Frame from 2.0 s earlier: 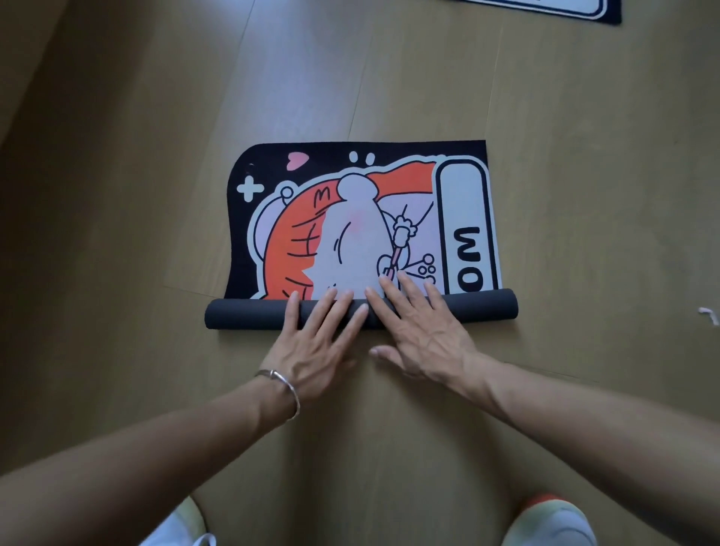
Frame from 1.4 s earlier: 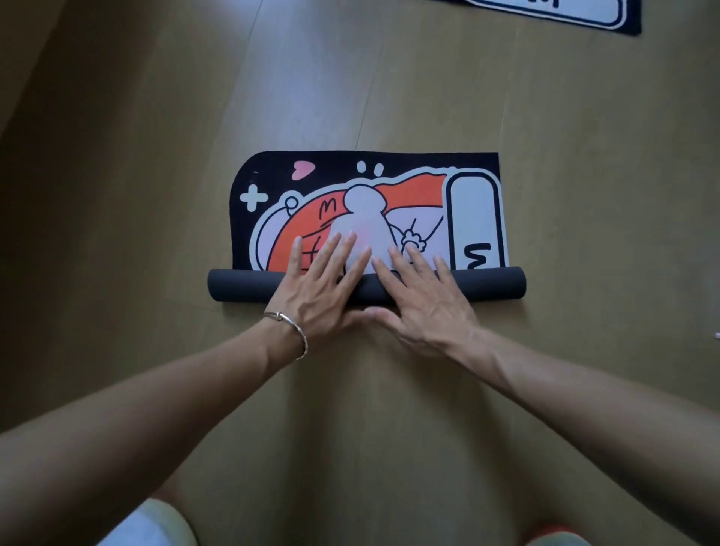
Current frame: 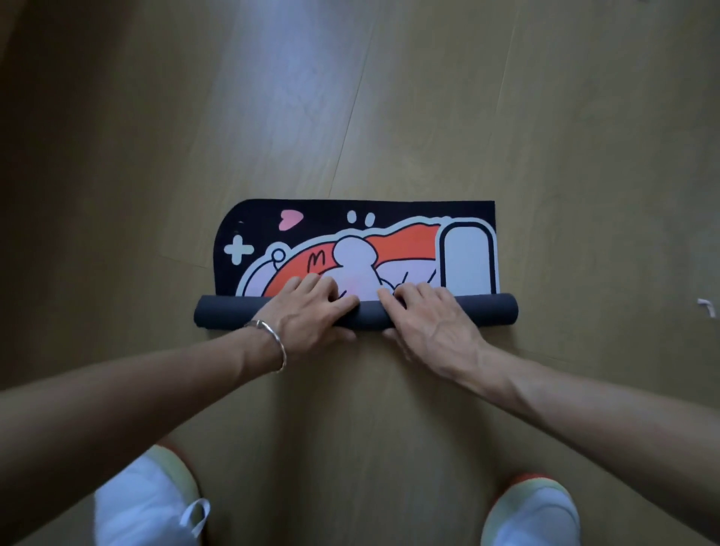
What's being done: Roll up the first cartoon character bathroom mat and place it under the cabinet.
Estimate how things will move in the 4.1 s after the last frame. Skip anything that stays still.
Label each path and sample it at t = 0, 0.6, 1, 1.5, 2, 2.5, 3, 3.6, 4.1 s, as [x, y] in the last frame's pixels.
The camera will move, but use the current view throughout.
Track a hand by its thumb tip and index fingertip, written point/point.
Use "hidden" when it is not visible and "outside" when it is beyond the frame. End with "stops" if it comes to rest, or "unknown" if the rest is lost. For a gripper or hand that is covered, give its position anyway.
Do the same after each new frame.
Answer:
cartoon bathroom mat: [358, 270] [358, 249] [359, 228] [358, 208] [360, 220] [426, 227] [581, 320] [708, 458] outside
left hand: [359, 325]/[352, 294] [349, 279]/[337, 246] [364, 246]/[353, 186] [365, 208]/[340, 191] [356, 234]/[353, 197] [410, 241]/[416, 205] [581, 344]/[578, 312] outside/[714, 443] outside
right hand: [388, 326]/[386, 287] [355, 280]/[374, 221] [363, 271]/[377, 210] [360, 213]/[372, 178] [379, 224]/[365, 194] [439, 239]/[423, 198] [658, 328]/[689, 306] outside outside

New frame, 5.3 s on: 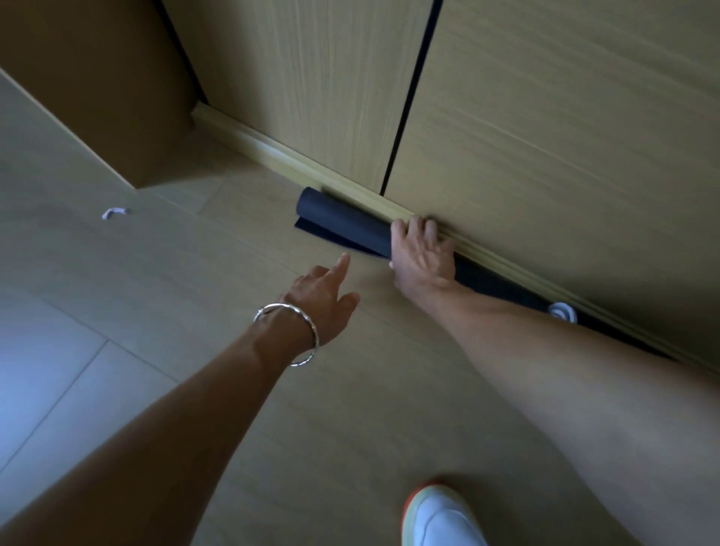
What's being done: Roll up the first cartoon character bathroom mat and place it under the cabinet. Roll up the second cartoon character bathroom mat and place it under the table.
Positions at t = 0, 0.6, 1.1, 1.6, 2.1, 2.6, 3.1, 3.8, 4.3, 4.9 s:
cartoon bathroom mat: [436, 261] [284, 225] [284, 225] [284, 225] [284, 225] hidden hidden hidden hidden hidden
left hand: [358, 289]/[346, 244] [153, 405]/[94, 342] [141, 413]/[74, 369] [98, 434]/[74, 368] outside outside outside outside outside outside
right hand: [401, 260]/[400, 229] [162, 361]/[140, 321] [117, 383]/[64, 346] [119, 375]/[66, 345] [9, 364]/[41, 350] outside outside outside outside outside

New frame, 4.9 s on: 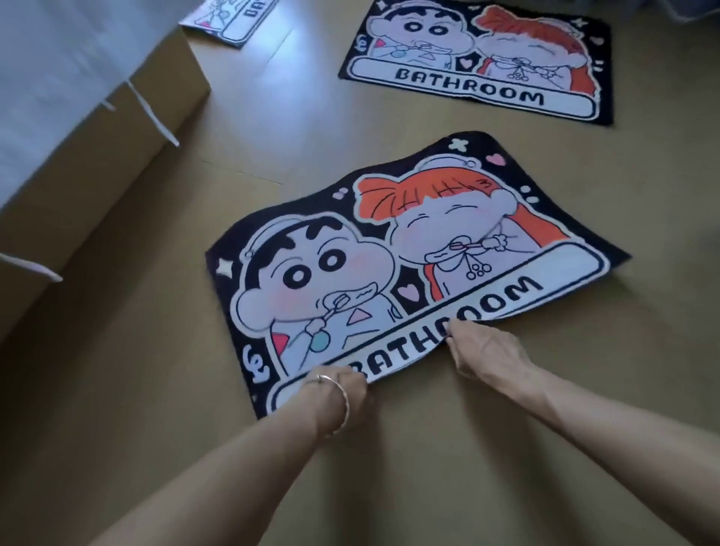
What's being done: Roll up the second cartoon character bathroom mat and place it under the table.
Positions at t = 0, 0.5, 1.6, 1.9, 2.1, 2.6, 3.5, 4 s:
cartoon bathroom mat: [399, 268] [377, 271] [387, 257] [391, 264] [391, 263] [393, 274] [391, 272] [391, 268]
left hand: [366, 386]/[350, 394] [353, 412]/[365, 349] [362, 388]/[356, 391] [360, 409]/[371, 403] [373, 433]/[371, 420] [391, 407]/[393, 391] [340, 447]/[373, 410] [363, 388]/[358, 388]
right hand: [457, 337]/[455, 337] [425, 332]/[435, 305] [412, 378]/[425, 380] [469, 456]/[453, 431] [458, 429]/[450, 418] [452, 423]/[435, 410] [441, 417]/[449, 408] [439, 390]/[446, 376]

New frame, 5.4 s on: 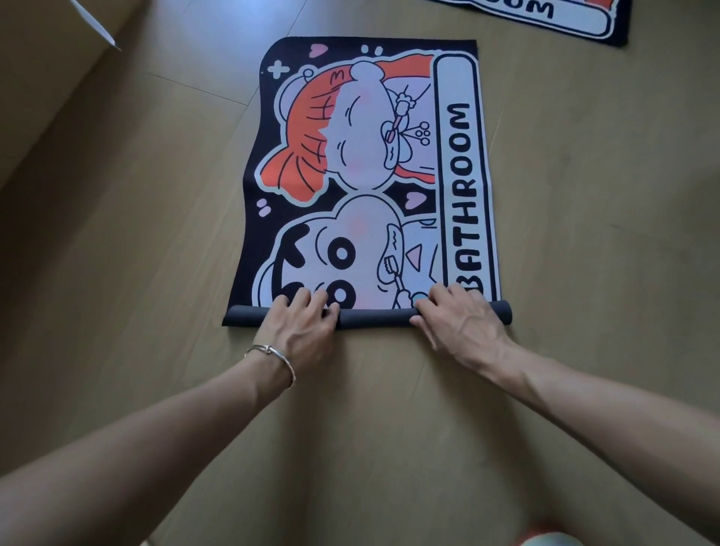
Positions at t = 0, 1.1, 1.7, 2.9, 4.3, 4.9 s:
cartoon bathroom mat: [369, 191] [351, 203] [348, 201] [341, 180] [333, 205] [335, 200]
left hand: [309, 341]/[320, 315] [330, 321]/[333, 318] [326, 322]/[338, 311] [316, 283]/[338, 270] [331, 314]/[351, 295] [323, 297]/[319, 287]
right hand: [412, 314]/[427, 307] [427, 318]/[412, 311] [439, 326]/[415, 322] [417, 292]/[390, 271] [404, 306]/[397, 293] [386, 306]/[394, 287]

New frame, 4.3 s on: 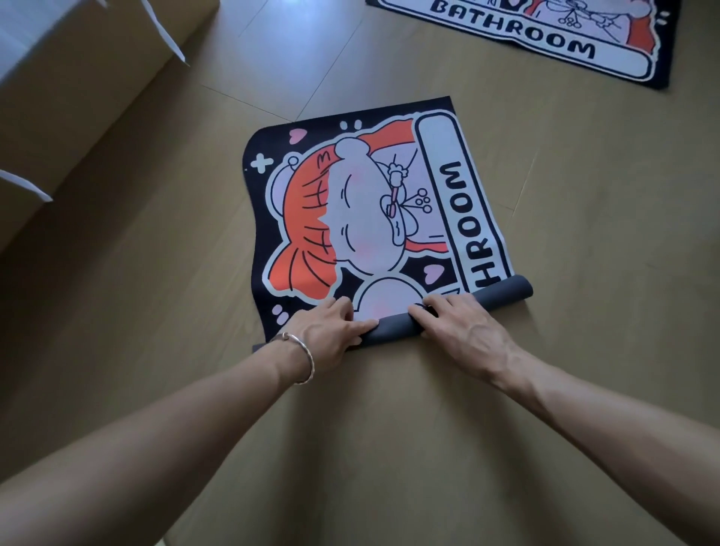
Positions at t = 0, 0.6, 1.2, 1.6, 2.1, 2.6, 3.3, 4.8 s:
cartoon bathroom mat: [371, 223] [373, 219] [373, 215] [373, 210] [371, 205] [375, 260] [374, 248] [381, 263]
left hand: [361, 329]/[381, 312] [354, 311]/[349, 302] [352, 302]/[350, 296] [349, 319]/[349, 297] [330, 290]/[353, 267] [344, 351]/[362, 334] [350, 341]/[348, 311] [356, 317]/[365, 299]
right hand: [433, 328]/[426, 314] [414, 326]/[423, 308] [430, 322]/[416, 286] [423, 285]/[392, 263] [414, 287]/[387, 262] [415, 337]/[401, 324] [377, 318]/[368, 299] [395, 325]/[400, 292]

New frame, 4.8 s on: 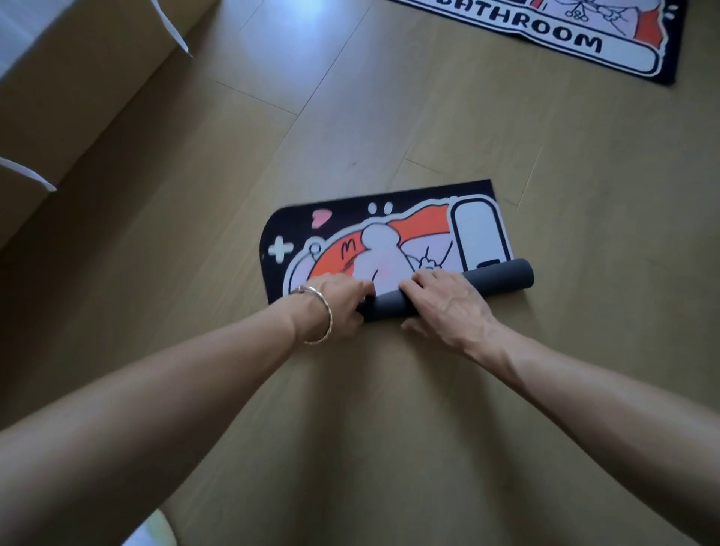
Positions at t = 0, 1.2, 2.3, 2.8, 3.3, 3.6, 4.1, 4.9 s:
cartoon bathroom mat: [385, 257] [385, 259] [376, 275] [376, 286] [392, 276] [446, 261] [552, 262] outside
left hand: [360, 310]/[369, 293] [368, 291]/[364, 271] [351, 281]/[355, 251] [355, 310]/[357, 271] [373, 283]/[372, 260] [466, 280]/[437, 243] [581, 298]/[555, 263] outside
right hand: [399, 318]/[404, 286] [406, 285]/[412, 262] [404, 283]/[399, 261] [413, 277]/[400, 262] [444, 266]/[464, 245] [455, 212]/[471, 229] [548, 222]/[535, 216] outside

